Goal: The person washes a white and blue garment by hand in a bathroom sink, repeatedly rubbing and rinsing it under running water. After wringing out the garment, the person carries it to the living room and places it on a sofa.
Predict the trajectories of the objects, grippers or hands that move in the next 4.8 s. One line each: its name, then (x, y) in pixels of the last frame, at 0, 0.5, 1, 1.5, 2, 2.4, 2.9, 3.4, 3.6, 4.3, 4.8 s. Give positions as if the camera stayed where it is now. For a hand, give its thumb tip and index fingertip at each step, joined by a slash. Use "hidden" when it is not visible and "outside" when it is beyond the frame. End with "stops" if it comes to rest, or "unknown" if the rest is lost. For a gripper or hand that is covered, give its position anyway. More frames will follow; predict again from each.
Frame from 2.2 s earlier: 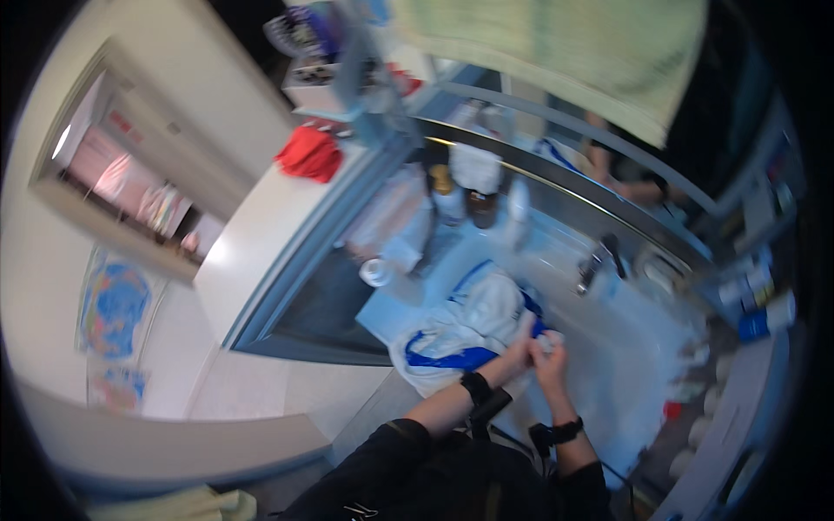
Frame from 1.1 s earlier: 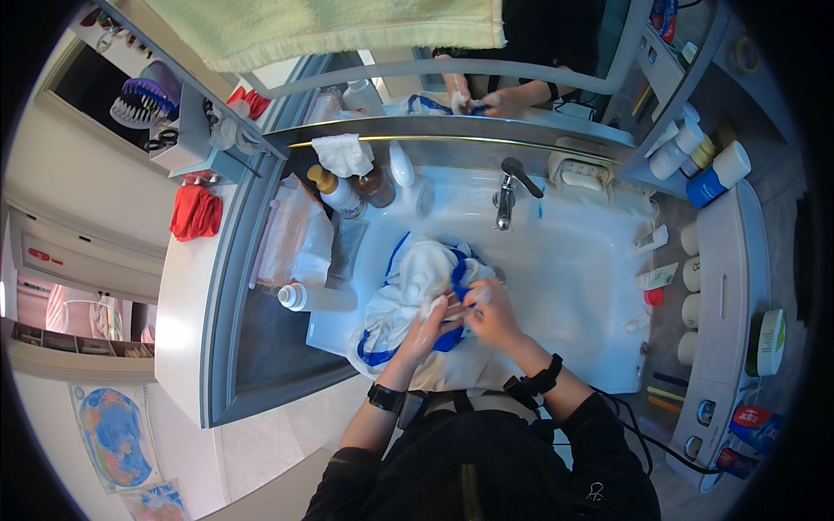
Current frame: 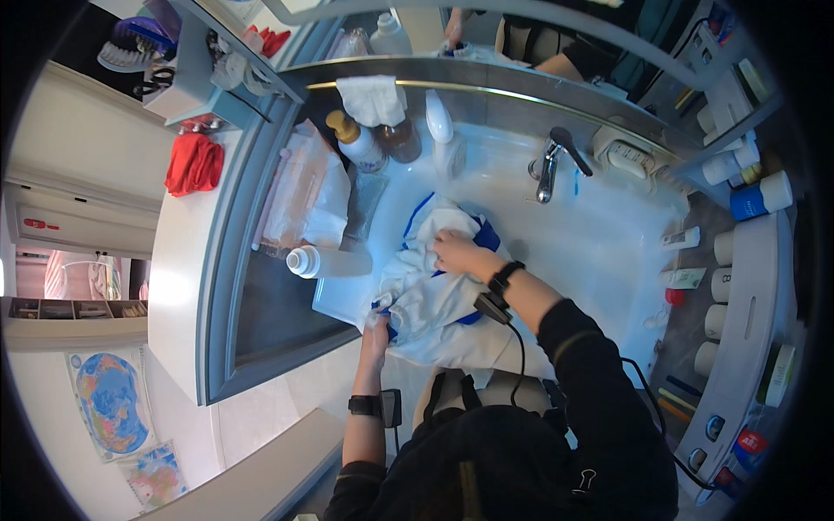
white and blue garment: (437, 284) (445, 284) (447, 283) (446, 282) (451, 272) (445, 272) (454, 268) (448, 279) (441, 280) (452, 277) (452, 270)
left hand: (384, 315)/(389, 309) (379, 313)/(385, 308) (372, 313)/(378, 309) (375, 306)/(383, 304) (406, 278)/(426, 272) (411, 283)/(430, 277) (401, 302)/(422, 291) (388, 310)/(411, 297) (388, 310)/(411, 297) (402, 312)/(413, 304) (396, 305)/(412, 297)
right hand: (438, 261)/(431, 248) (471, 233)/(473, 232) (534, 268)/(535, 267) (509, 246)/(510, 272) (412, 293)/(409, 272) (407, 316)/(408, 286) (394, 311)/(392, 282) (470, 265)/(469, 262) (456, 248)/(460, 243) (547, 261)/(549, 265) (407, 319)/(403, 303)

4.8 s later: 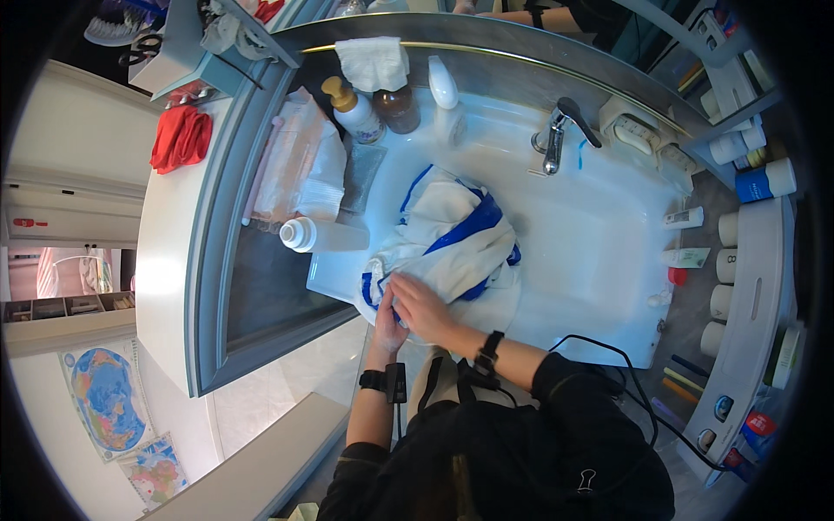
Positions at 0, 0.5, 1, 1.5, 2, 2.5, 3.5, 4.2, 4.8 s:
white and blue garment: (446, 247) (447, 250) (438, 255) (442, 242) (440, 239) (433, 262) (443, 239) (442, 244) (434, 260)
left hand: (388, 285)/(404, 276) (384, 280)/(407, 269) (384, 278)/(403, 270) (403, 274)/(418, 267) (403, 280)/(419, 271) (379, 286)/(397, 275) (413, 272)/(424, 261) (407, 273)/(415, 265) (387, 281)/(399, 272)
right hand: (399, 300)/(395, 282) (401, 307)/(393, 283) (457, 258)/(457, 246) (401, 273)/(412, 277) (405, 270)/(415, 275) (430, 253)/(436, 253) (421, 260)/(430, 266) (416, 299)/(424, 298) (432, 242)/(440, 243)

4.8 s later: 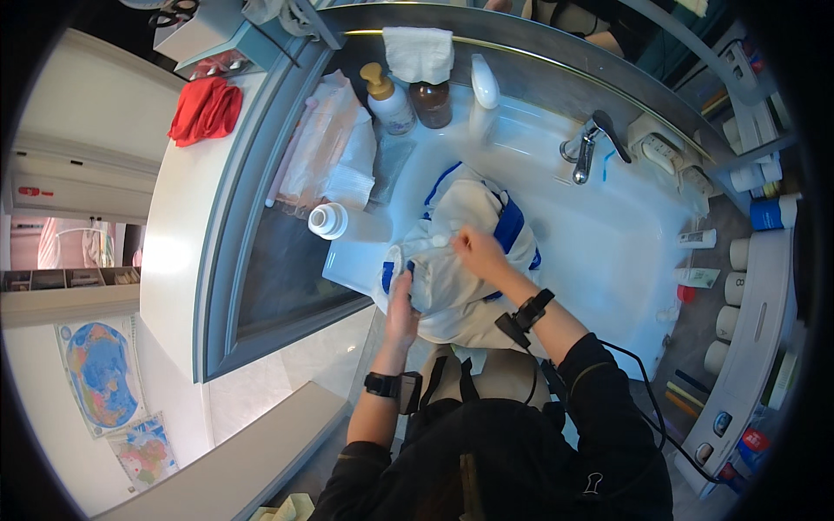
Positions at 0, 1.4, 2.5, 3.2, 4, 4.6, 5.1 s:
left hand: (408, 275)/(420, 267) (422, 300)/(420, 291) (401, 286)/(409, 275) (401, 288)/(409, 278) (399, 287)/(411, 277) (401, 284)/(416, 278) (406, 256)/(430, 254)
right hand: (454, 239)/(461, 242) (439, 258)/(432, 247) (432, 290)/(429, 263) (442, 287)/(439, 264) (439, 282)/(444, 279) (425, 292)/(434, 287) (413, 271)/(406, 249)

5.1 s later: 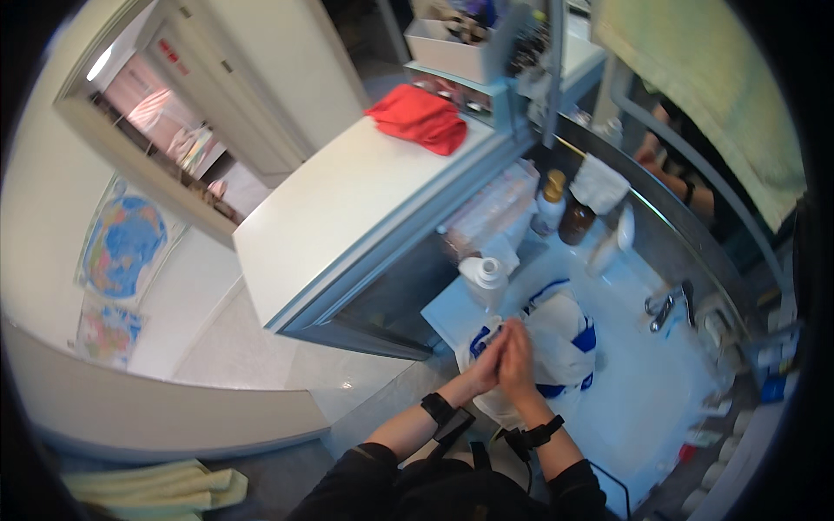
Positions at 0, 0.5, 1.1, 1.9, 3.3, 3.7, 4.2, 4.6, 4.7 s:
left hand: (503, 331)/(521, 339) (503, 334)/(522, 334) (495, 354)/(485, 349) (466, 352)/(463, 342) stops
right hand: (508, 345)/(511, 325) (514, 339)/(515, 319) (546, 349)/(527, 343) (508, 357)/(515, 342) (516, 358)/(533, 342) (503, 351)/(522, 336) (505, 360)/(526, 343) (501, 350)/(519, 331) (506, 364)/(524, 344)

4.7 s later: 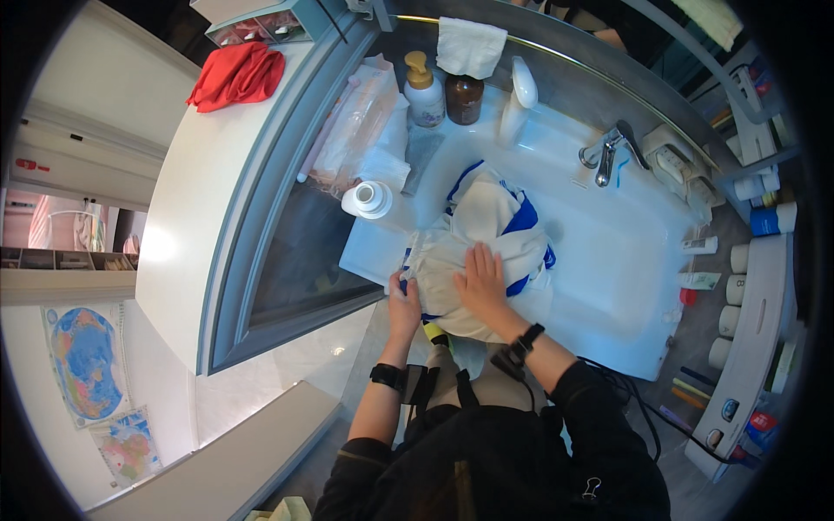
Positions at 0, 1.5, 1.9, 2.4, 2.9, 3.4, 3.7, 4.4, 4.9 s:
white and blue garment: (480, 247) (499, 235) (497, 240) (489, 242) (484, 257) (480, 258) (491, 244) (466, 258) (480, 253)
left hand: (411, 279)/(402, 270) (452, 258)/(467, 246) (448, 237)/(459, 226) (447, 237)/(473, 238) (426, 282)/(411, 268) (419, 289)/(408, 283) (456, 252)/(446, 235) (453, 236)/(470, 228) (462, 246)/(465, 226)
right hand: (454, 276)/(464, 249) (467, 250)/(466, 226) (464, 235)/(457, 220) (457, 239)/(452, 228) (568, 213)/(562, 220) (546, 231)/(545, 240) (468, 230)/(453, 229) (453, 231)/(442, 212) (441, 245)/(427, 227)

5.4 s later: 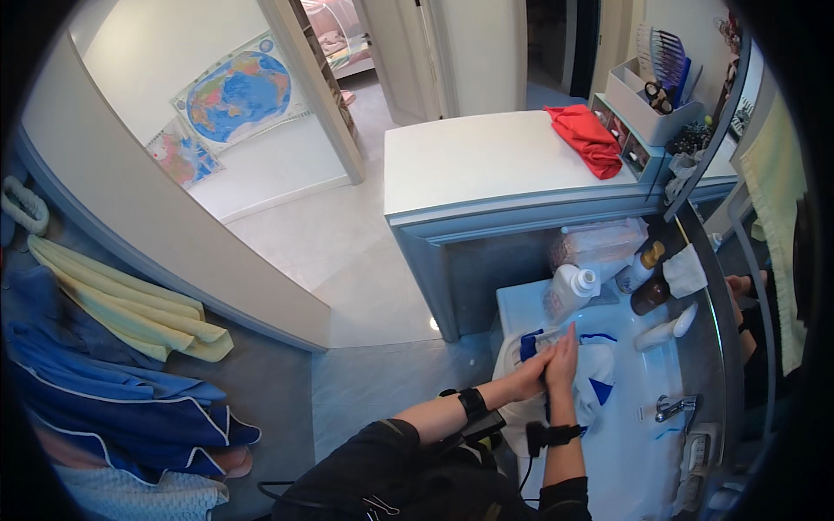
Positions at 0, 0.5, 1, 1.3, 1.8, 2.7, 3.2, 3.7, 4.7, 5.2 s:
left hand: (552, 343)/(566, 346) (515, 349)/(529, 354) (515, 346)/(529, 352) (515, 347)/(529, 352) (516, 346)/(530, 352) (516, 345)/(529, 351) (561, 343)/(574, 350) (548, 356)/(547, 354) (521, 352)/(519, 349) (522, 349)/(517, 346)
right hand: (551, 350)/(560, 332) (511, 363)/(520, 344) (511, 363)/(520, 344) unknown

